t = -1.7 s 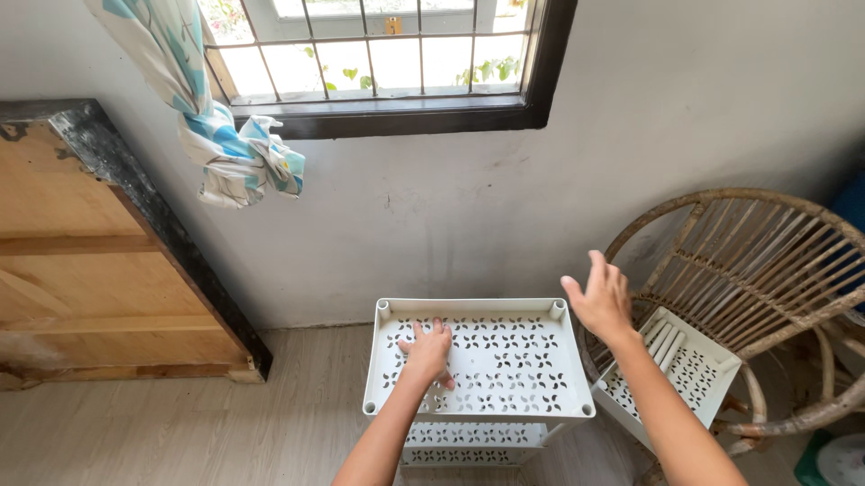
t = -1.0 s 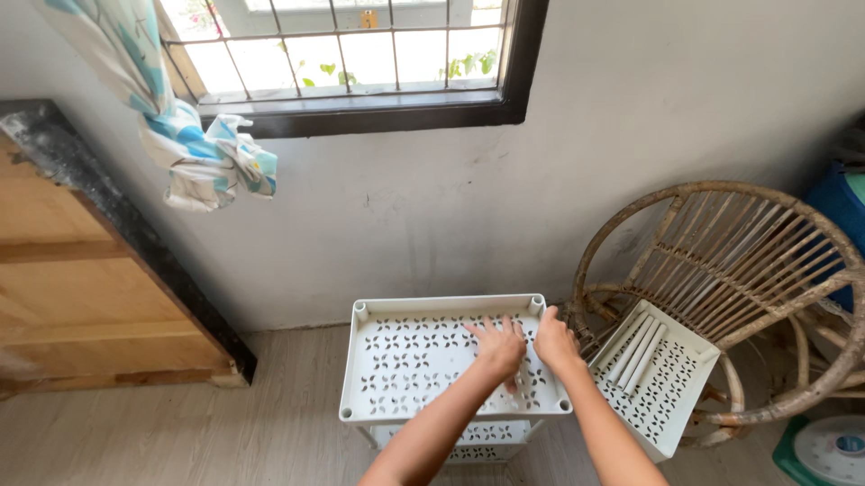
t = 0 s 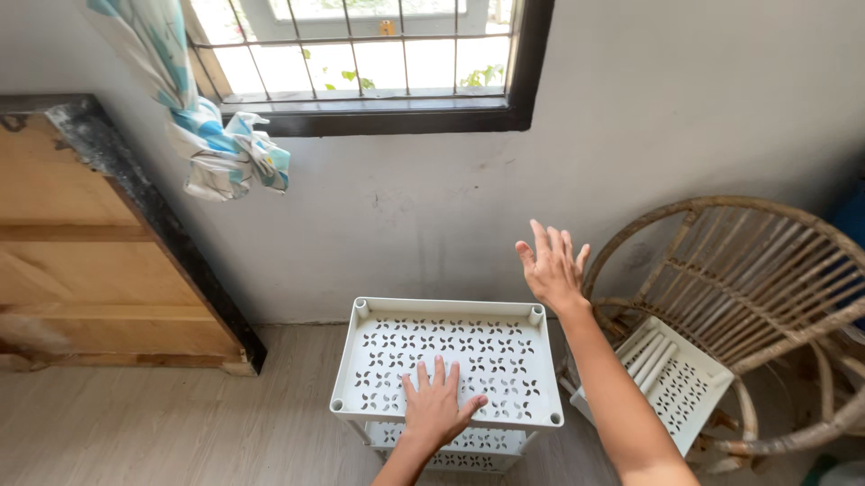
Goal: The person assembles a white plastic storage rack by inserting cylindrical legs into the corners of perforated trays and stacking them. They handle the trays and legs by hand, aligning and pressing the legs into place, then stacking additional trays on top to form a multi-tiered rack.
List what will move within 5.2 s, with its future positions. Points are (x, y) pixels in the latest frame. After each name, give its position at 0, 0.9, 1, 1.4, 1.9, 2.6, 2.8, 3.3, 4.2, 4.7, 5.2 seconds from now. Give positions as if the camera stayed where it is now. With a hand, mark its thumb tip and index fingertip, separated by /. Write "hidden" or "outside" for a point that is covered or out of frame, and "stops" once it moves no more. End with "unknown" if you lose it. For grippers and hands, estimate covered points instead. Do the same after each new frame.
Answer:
white plastic tiered rack: (447, 366) (447, 366) (447, 366) (447, 366) (445, 371) (439, 352) (437, 356) (438, 366) (449, 349) (476, 346) (476, 346)
left hand: (485, 398)/(455, 362) (426, 361)/(391, 319) (380, 354)/(339, 315) (375, 361)/(333, 322) (373, 350)/(340, 300) (364, 344)/(338, 299) (365, 347)/(338, 298) (363, 346)/(336, 300) (531, 419)/(542, 409) (537, 423)/(535, 355) (534, 426)/(531, 361)
right hand: (518, 251)/(534, 228) (498, 275)/(508, 247) (514, 302)/(529, 270) (519, 366)/(545, 330) (517, 312)/(540, 283) (413, 269)/(422, 243) (375, 315)/(368, 280) (379, 352)/(359, 342) (578, 382)/(560, 383) (642, 397)/(648, 399) (630, 363)/(630, 376)

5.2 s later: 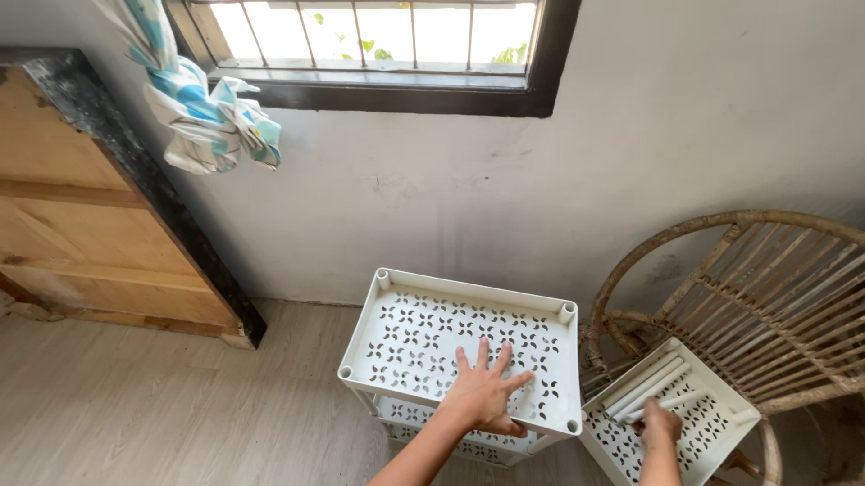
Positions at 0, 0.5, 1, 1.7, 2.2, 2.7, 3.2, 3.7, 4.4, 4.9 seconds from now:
white cylindrical plastic leg: (665, 406) (596, 333) (586, 340) (598, 346) (635, 330) (687, 256) (659, 297) (635, 311) (603, 292) (619, 288)
left hand: (524, 442)/(530, 374) (454, 431)/(487, 376) (442, 412)/(480, 376) (458, 425)/(500, 388) (529, 393)/(543, 335) (619, 299)/(648, 276) (567, 414)/(558, 339) (538, 465)/(527, 383) (557, 458)/(536, 398) (583, 455)/(590, 408)
right hand: (643, 390)/(642, 403) (587, 382)/(603, 385) (574, 399)/(592, 401) (583, 396)/(600, 400) (612, 396)/(607, 406) (707, 324)/(725, 284) (675, 313)/(677, 314) (664, 331)/(666, 331) (600, 291)/(612, 288) (694, 440)/(685, 438)

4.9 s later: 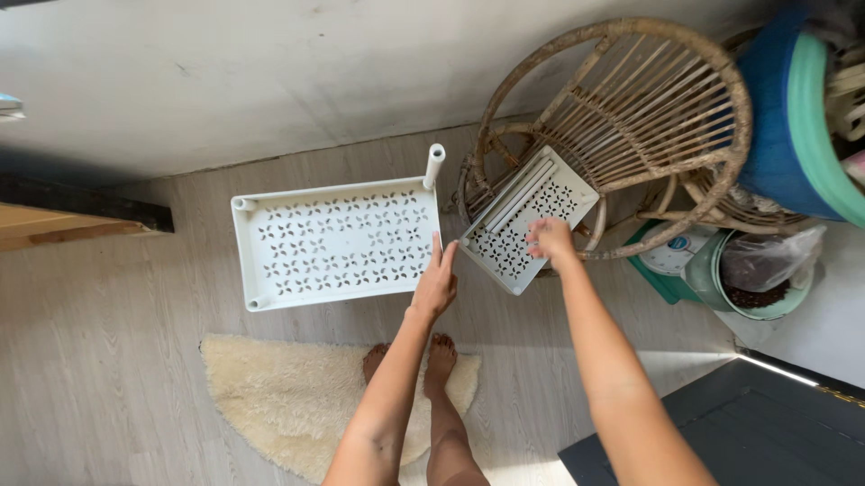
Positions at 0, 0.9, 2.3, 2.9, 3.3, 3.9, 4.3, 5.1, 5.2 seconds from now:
white cylindrical plastic leg: (523, 198) (519, 203) (478, 286) (457, 292) (462, 289) (468, 285) stops
left hand: (449, 279)/(451, 242) (455, 268)/(449, 226) (409, 298)/(407, 267) (448, 302)/(439, 254) (537, 271)/(524, 216) (524, 270)/(517, 223) (435, 253)/(440, 226) (447, 257)/(449, 217) (447, 257)/(447, 217)
right hand: (533, 228)/(529, 226) (492, 224)/(491, 231) (500, 292)/(504, 289) (460, 289)/(462, 278) (462, 281)/(475, 243) (451, 274)/(460, 250) (505, 258)/(502, 244) (487, 222)/(492, 220) (485, 222)/(492, 217)

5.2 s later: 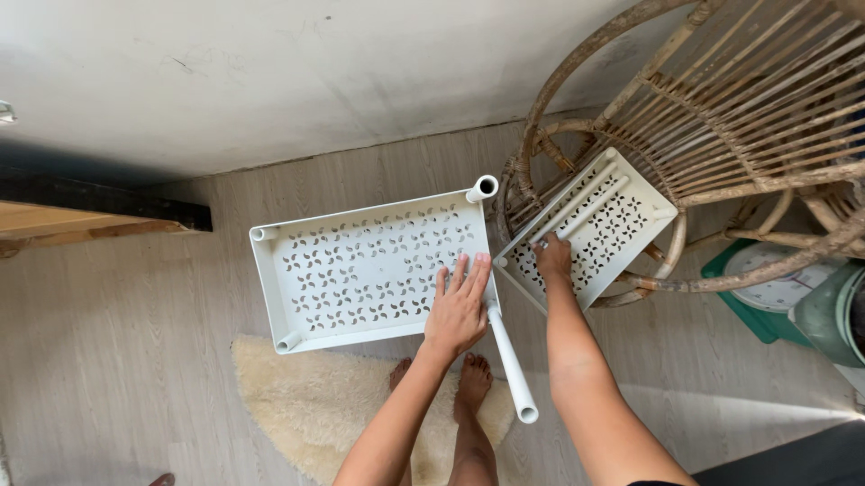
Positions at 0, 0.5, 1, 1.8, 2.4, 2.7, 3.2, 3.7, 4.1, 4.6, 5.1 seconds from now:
white cylindrical plastic leg: (584, 212) (657, 204) (504, 358) (244, 281) (211, 248) (212, 252) (159, 275) (148, 251) stops
white cylindrical plastic leg: (573, 203) (573, 203) (573, 203) (573, 203) (573, 203) (573, 203) (573, 203) (573, 203) (573, 203) (578, 217) (595, 193)
left hand: (481, 301)/(483, 252) (489, 280)/(502, 236) outside (313, 324)/(286, 287) (307, 311)/(303, 273) (312, 314)/(304, 274) (312, 325)/(293, 290) (455, 370)/(462, 312) (456, 339)/(474, 299) (459, 332)/(472, 295) (450, 354)/(470, 304)
right hand: (535, 244)/(544, 238) (597, 293)/(622, 281) outside/(513, 469) (229, 314)/(234, 299) (182, 257)/(187, 259) (183, 259)/(184, 259) (87, 296)/(73, 238) (598, 282)/(594, 272) (557, 293)/(552, 279) (529, 260)/(536, 250) (577, 269)/(576, 254)

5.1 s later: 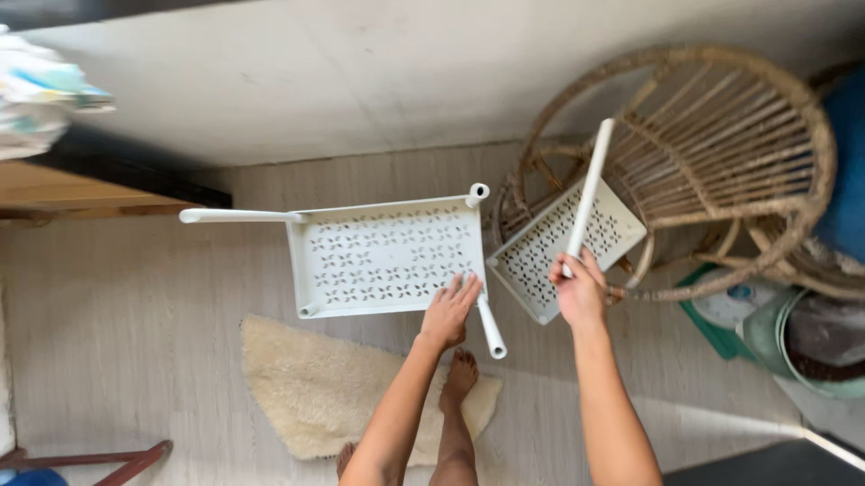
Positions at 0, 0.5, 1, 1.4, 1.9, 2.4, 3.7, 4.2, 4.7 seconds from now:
white cylindrical plastic leg: (477, 196) (477, 196) (477, 196) (477, 196) (477, 196) (477, 196) (477, 196) (477, 196) (503, 171)
white cylindrical plastic leg: (489, 325) (489, 325) (489, 325) (489, 325) (489, 325) (489, 325) (474, 330) (484, 338) (445, 291)
white cylindrical plastic leg: (589, 196) (349, 235) (268, 313) (262, 314) (255, 312) hidden (241, 303) stops
left hand: (456, 320)/(478, 280) (311, 303)/(287, 283) (316, 292)/(312, 260) (309, 302)/(303, 261) (241, 301)/(226, 266) (241, 286)/(208, 234) (417, 307)/(431, 269) (423, 308)/(436, 284) (440, 231)/(459, 187)
right hand: (569, 258)/(570, 247) (406, 303)/(408, 265) (292, 325)/(295, 311) (280, 319)/(292, 312) (275, 309)/(280, 310) (246, 334)/(258, 294) (490, 309)/(505, 312) (491, 330)/(497, 347) (486, 152)/(491, 171)

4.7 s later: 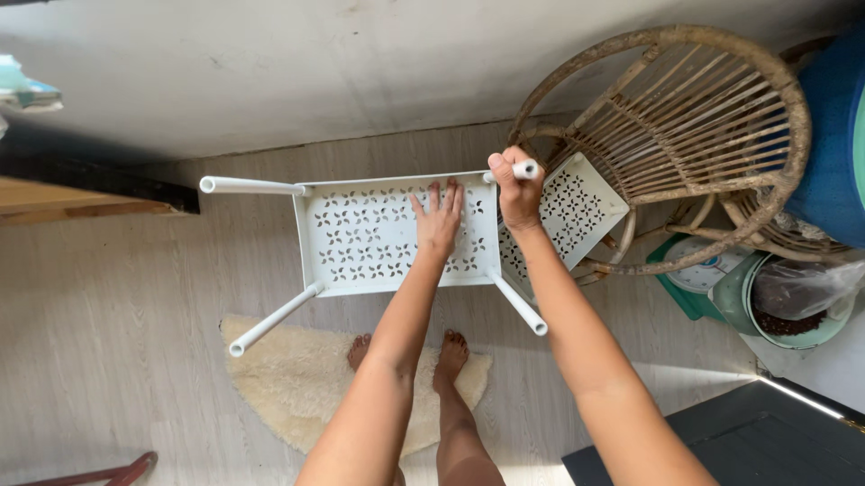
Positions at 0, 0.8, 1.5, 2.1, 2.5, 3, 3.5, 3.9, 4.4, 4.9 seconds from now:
white plastic tiered rack: (399, 235) (399, 235) (370, 219) (400, 208) (387, 211) (385, 229) (385, 229) (385, 229) hidden hidden
white cylindrical plastic leg: (512, 171) (504, 154) (486, 130) (486, 130) (486, 130) (486, 130) (486, 130) (486, 130) hidden hidden
white perforated plastic tray: (562, 223) (562, 223) (562, 223) (568, 228) (585, 222) (605, 149) (442, 335) (416, 317) (394, 225) (386, 232)
left hand: (443, 227)/(459, 183) (448, 276)/(460, 241) (403, 272)/(418, 264) (433, 261)/(453, 252) (417, 260)/(434, 244) (237, 346)/(203, 264) (194, 385)/(161, 318) (199, 336)/(185, 290) (96, 215)/(142, 202) (100, 204)/(132, 190)
right hand: (496, 154)/(500, 172) (484, 138)/(493, 163) (572, 182)/(592, 161) (542, 293)/(541, 288) (587, 307)/(586, 296) (774, 262)/(764, 271) (590, 275)/(562, 244) (562, 231)/(547, 217) (523, 64)/(522, 80) (516, 69)/(506, 91)

